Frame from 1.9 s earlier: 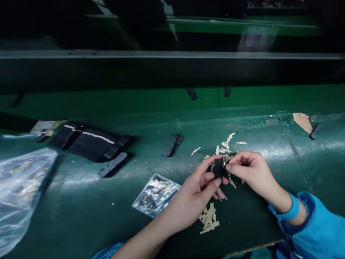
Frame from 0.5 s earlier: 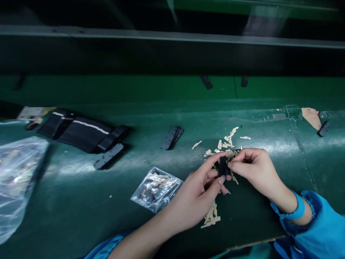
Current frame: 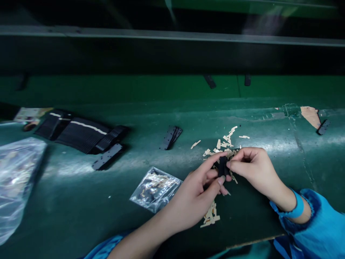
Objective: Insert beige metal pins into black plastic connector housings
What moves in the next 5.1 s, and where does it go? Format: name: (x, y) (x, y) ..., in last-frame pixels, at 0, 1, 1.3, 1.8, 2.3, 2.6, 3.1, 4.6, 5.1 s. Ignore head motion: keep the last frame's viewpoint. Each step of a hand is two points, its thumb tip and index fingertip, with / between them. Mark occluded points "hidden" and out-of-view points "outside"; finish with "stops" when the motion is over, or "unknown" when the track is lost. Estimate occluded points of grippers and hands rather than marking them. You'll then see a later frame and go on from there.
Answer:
left hand: (222, 178)/(227, 154) (225, 179)/(228, 155) (225, 180)/(227, 155) (225, 179)/(227, 154) (225, 179)/(227, 155) (224, 180)/(226, 155) (223, 178)/(225, 154) (214, 174)/(227, 154) (217, 173)/(228, 152)
right hand: (229, 166)/(233, 170) (228, 166)/(233, 170) (226, 165)/(233, 169) (226, 170)/(230, 165) (228, 168)/(231, 167) (228, 169)/(231, 167) (225, 174)/(231, 164) (222, 174)/(224, 174) (226, 169)/(228, 172)

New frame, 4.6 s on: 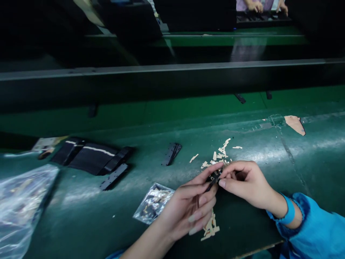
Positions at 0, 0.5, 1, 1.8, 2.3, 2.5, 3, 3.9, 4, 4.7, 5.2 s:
black plastic connector housing: (215, 180) (217, 179) (216, 174) (215, 176) (218, 180) (219, 180) (219, 186) (314, 150) stops
small contact strip with beige backing: hidden hidden hidden hidden hidden hidden hidden (213, 217) (215, 216) (215, 193) (217, 182)
left hand: (210, 184)/(221, 164) (214, 182)/(223, 163) (209, 177)/(211, 157) (212, 179)/(218, 168) (214, 182)/(222, 170) (214, 182)/(222, 171) (217, 195)/(225, 182) (217, 229)/(204, 217) (219, 232)/(204, 218) (212, 182)/(208, 199) (211, 183)/(223, 181)
right hand: (218, 183)/(219, 183) (221, 178)/(223, 180) (219, 177)/(223, 175) (215, 182)/(223, 182) (222, 180)/(229, 174) (226, 172)/(230, 175) (224, 195)/(229, 181) (217, 212)/(218, 209) (219, 207)/(221, 210) (215, 195)/(218, 197) (216, 178)/(214, 187)

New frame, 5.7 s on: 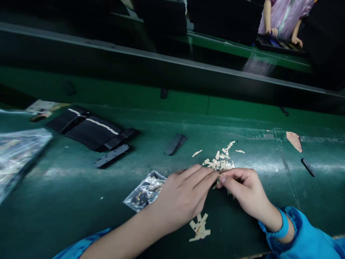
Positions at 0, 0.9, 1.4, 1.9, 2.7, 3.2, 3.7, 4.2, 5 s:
small contact strip with beige backing: (218, 181) (218, 181) (220, 179) (216, 175) (216, 187) (219, 174) (218, 174) (220, 174) (219, 181)
left hand: (207, 180)/(219, 177) (206, 179)/(214, 178) (215, 180)/(220, 185) (211, 178)/(215, 185) (214, 179)/(213, 174) (214, 175)/(219, 175) (213, 178)/(217, 181) (216, 181)/(221, 183) (222, 187)/(211, 194)
right hand: (220, 177)/(215, 187) (221, 184)/(217, 184) (223, 182)/(222, 188) (220, 181)/(216, 184) (218, 178)/(211, 185) (218, 184)/(212, 181) (219, 181)/(218, 178) (220, 181)/(220, 179) (215, 192)/(217, 192)

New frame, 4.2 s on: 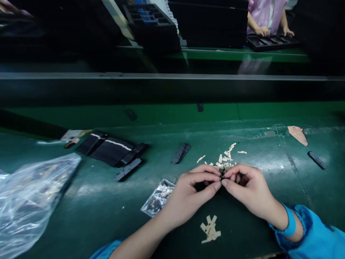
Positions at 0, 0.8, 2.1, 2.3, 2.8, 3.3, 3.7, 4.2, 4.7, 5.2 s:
black plastic connector housing: (181, 153) (181, 153) (213, 180) (218, 175) (220, 177) (222, 177) stops
small contact strip with beige backing: (223, 176) (221, 182) (226, 171) (226, 169) (226, 169) (227, 171) stops
left hand: (220, 183)/(224, 184) (224, 188)/(217, 195) (219, 177)/(216, 160) (224, 178)/(221, 169) (223, 185)/(222, 164) (223, 186)/(224, 166) (223, 188)/(225, 166) stops
right hand: (224, 182)/(223, 180) (218, 193)/(222, 193) (226, 174)/(230, 171) (226, 173)/(228, 172) (226, 172)/(228, 174) (225, 173)/(229, 177) (225, 173)/(231, 178) stops

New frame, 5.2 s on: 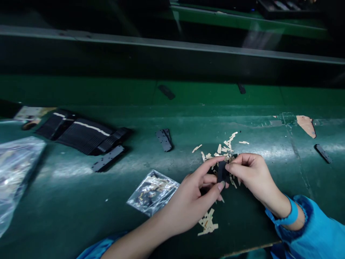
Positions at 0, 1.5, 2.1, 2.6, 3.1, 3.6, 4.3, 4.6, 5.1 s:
black plastic connector housing: (222, 172) (209, 168) (210, 171) (210, 172) (211, 164) (211, 175) (218, 168) stops
small contact strip with beige backing: (227, 165) (221, 170) (221, 172) (224, 171) (226, 167) (226, 167) (225, 165) stops
left hand: (222, 183)/(225, 159) (219, 176)/(221, 177) (217, 179)/(222, 183) (220, 181)/(221, 182) (213, 173)/(222, 170) (213, 178)/(226, 159) (219, 178)/(221, 152) (219, 180)/(221, 153) (217, 182)/(222, 152)
right hand: (226, 166)/(232, 173) (223, 173)/(222, 173) (221, 176)/(224, 177) (223, 174)/(227, 177) (225, 170)/(229, 173) (225, 168)/(229, 170) stops

